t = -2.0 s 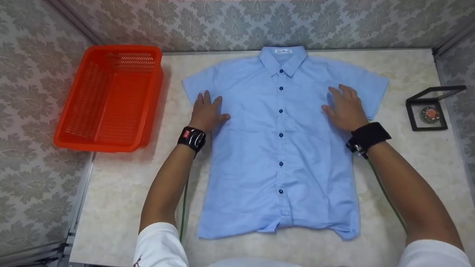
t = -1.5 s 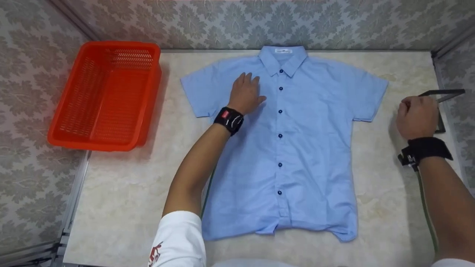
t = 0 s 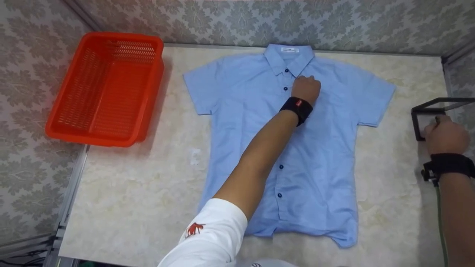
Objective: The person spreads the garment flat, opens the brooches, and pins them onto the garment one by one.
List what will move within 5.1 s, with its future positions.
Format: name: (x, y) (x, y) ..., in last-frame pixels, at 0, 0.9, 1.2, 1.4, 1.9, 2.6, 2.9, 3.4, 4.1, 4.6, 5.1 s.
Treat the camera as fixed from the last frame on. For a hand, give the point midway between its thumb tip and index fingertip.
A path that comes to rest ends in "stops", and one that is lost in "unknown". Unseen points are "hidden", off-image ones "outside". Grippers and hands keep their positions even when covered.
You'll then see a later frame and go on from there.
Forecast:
round green and orange brooch: (437, 121) (395, 105) (381, 98) (373, 95) (353, 91) (347, 91) (343, 89) (336, 88) (329, 87) stops
right hand: (431, 119) (391, 101) (377, 94) (368, 90) (348, 87) (342, 87) (337, 86) (330, 85) (325, 85) (325, 85) (327, 82)

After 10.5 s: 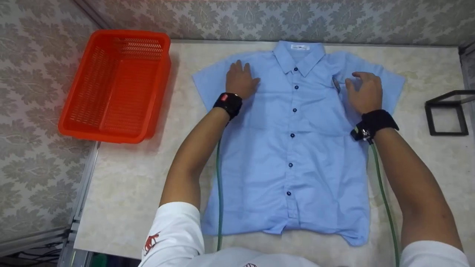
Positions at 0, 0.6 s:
left hand: (251, 71) (236, 73)

